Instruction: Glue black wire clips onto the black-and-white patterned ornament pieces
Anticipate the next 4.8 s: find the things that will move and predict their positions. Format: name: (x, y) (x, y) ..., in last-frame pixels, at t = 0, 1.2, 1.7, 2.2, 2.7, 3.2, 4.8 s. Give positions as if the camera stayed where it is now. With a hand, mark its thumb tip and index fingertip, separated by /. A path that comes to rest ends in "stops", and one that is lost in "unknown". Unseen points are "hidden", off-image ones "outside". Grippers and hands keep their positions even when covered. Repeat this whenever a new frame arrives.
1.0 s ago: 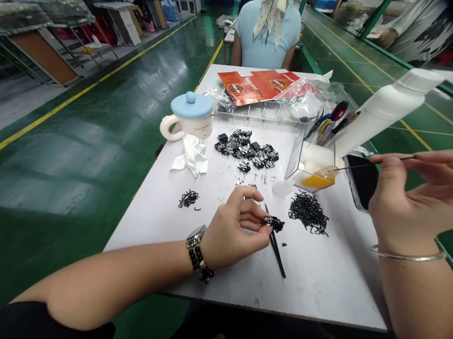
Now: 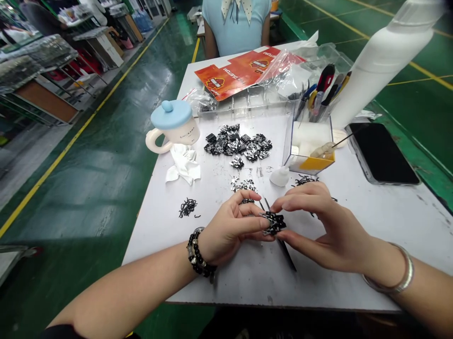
black-and-white patterned ornament piece: (274, 223) (275, 228) (276, 226) (270, 222) (265, 216) (259, 210) (262, 209)
black tweezers: (282, 243) (282, 243) (282, 243) (282, 243) (289, 246) (325, 204) hidden
left hand: (271, 223)/(259, 201) (271, 223)/(261, 206) (270, 220)/(268, 211) (267, 222)/(254, 211) (266, 214)/(247, 208) (261, 209)/(245, 205) (263, 211)/(249, 202)
right hand: (282, 230)/(282, 210) (283, 233)/(286, 217) (285, 234)/(289, 212) (288, 224)/(283, 223) (284, 226)/(277, 233) (309, 211)/(317, 203) unknown

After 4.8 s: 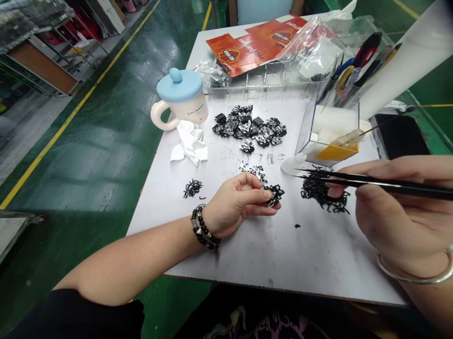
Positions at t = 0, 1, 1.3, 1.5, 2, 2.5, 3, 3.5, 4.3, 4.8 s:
black-and-white patterned ornament piece: (274, 195) (276, 197) (286, 212) (290, 216) (291, 223) (293, 225) (300, 232) (295, 222) stops
left hand: (275, 196)/(259, 187) (280, 197)/(262, 190) (287, 210)/(270, 199) (287, 213)/(276, 200) (288, 223)/(278, 204) (290, 228)/(281, 207) (290, 245)/(283, 211) (287, 240)/(275, 214) (280, 235)/(276, 224) (297, 245)/(282, 223)

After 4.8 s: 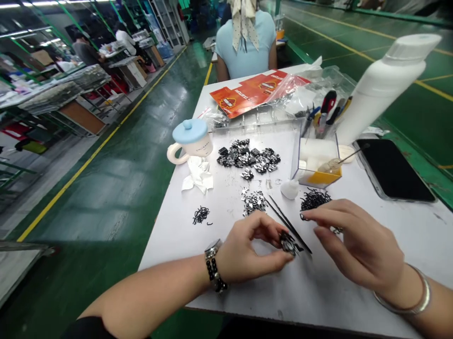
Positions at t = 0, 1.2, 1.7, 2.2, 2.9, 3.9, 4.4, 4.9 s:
black-and-white patterned ornament piece: (289, 244) (299, 294) (292, 263) (285, 244) (287, 249) (287, 250) (288, 250) (291, 258)
small black wire clip: (210, 223) hidden hidden (294, 235) (293, 240) (292, 241) (294, 244) (294, 248)
left hand: (295, 266)/(279, 245) (284, 297)/(304, 274) (282, 266)/(296, 251) (283, 247)/(290, 232) (285, 251)/(297, 238) (284, 252)/(297, 239) (286, 253)/(298, 237) (285, 266)/(297, 247)
right hand: (315, 230)/(302, 220) (206, 217)/(210, 220) (299, 217)/(305, 216) (301, 235)/(298, 237) (305, 238)/(296, 241) (304, 242)/(297, 240) (305, 246)/(300, 247) (300, 250)/(292, 244)

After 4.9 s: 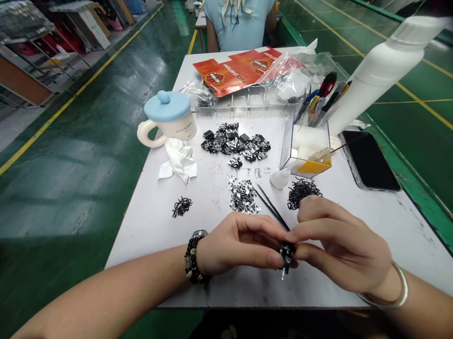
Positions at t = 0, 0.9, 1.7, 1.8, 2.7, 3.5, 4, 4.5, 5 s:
black-and-white patterned ornament piece: (287, 255) (288, 266) (288, 269) (289, 269) (283, 242) (247, 197) (249, 197) (250, 201) (257, 213)
small black wire clip: (290, 244) hidden hidden hidden hidden hidden hidden hidden (270, 215)
left hand: (281, 265)/(294, 243) (287, 272)/(289, 261) (287, 277)/(285, 262) (287, 279)/(284, 264) (276, 238)/(293, 231) (241, 194)/(256, 190) (242, 197)/(256, 190) (243, 199)/(259, 193) (252, 213)/(266, 202)
right hand: (296, 245)/(289, 240) (294, 259)/(293, 261) (299, 263)/(285, 261) (300, 265)/(285, 262) (299, 224)/(279, 217) (260, 242)/(255, 244) (255, 239)/(251, 243) (279, 220)/(280, 228) (282, 217)/(276, 223)

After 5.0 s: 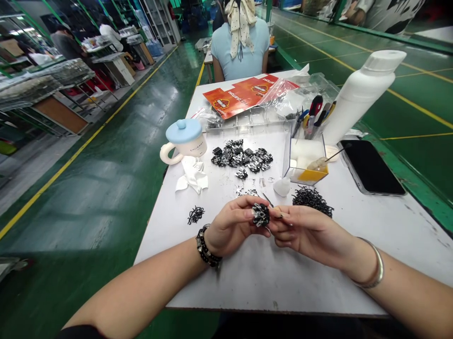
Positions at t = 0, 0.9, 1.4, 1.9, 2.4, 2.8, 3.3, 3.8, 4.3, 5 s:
black-and-white patterned ornament piece: (260, 215) (264, 216) (262, 216) (265, 220) (265, 222) (267, 222) (278, 233) (281, 238) (282, 240) (283, 247)
small black wire clip: (272, 217) (275, 215) hidden hidden hidden (278, 218) (283, 221) (283, 226) (285, 229) (287, 236)
left hand: (255, 214)/(267, 206) (261, 213)/(269, 207) (260, 213)/(267, 207) (263, 219)/(271, 211) (262, 219)/(271, 213) (263, 219)/(273, 213) (274, 231)/(282, 224) (278, 235)/(284, 227) (280, 240)/(286, 229) (280, 250)/(288, 236)

